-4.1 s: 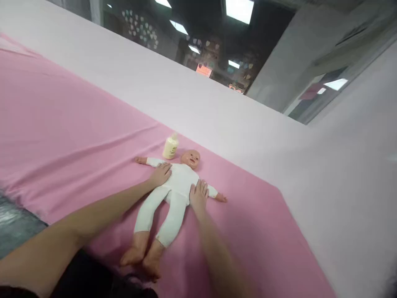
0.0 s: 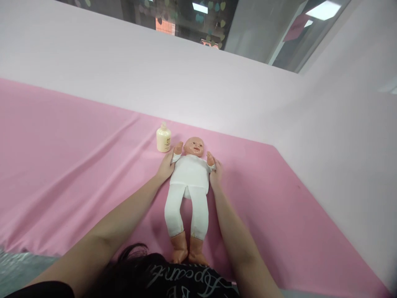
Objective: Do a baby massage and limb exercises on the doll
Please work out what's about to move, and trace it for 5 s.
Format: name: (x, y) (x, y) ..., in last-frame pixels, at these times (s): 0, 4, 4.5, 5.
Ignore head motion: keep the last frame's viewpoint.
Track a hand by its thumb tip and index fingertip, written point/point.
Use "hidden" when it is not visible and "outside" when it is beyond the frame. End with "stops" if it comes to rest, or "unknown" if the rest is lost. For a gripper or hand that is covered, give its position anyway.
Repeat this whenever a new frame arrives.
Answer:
left hand: (176, 161)/(177, 145) (175, 158)/(164, 149) (171, 153)/(162, 144) (175, 163)/(183, 153)

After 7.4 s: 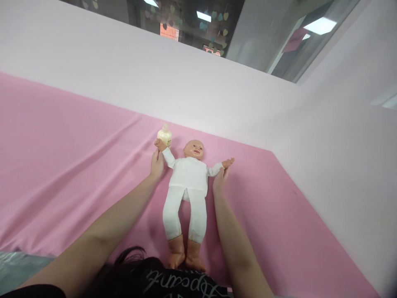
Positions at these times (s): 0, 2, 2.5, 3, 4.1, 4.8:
left hand: (162, 150)/(165, 144) (165, 152)/(163, 148) (162, 151)/(153, 145) (166, 153)/(153, 146) (168, 152)/(156, 144) unknown
right hand: (222, 166)/(230, 159) (217, 166)/(220, 158) (225, 169)/(231, 164) (218, 165)/(228, 159) (216, 165)/(224, 159) (216, 167)/(221, 161)

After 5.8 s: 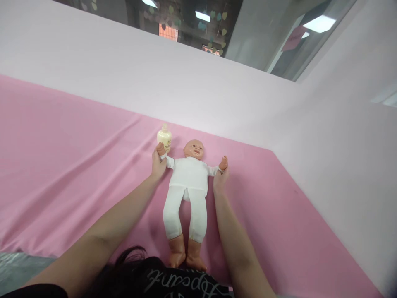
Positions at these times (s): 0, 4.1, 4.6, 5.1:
right hand: (218, 171)/(224, 158) (209, 168)/(209, 161) unknown

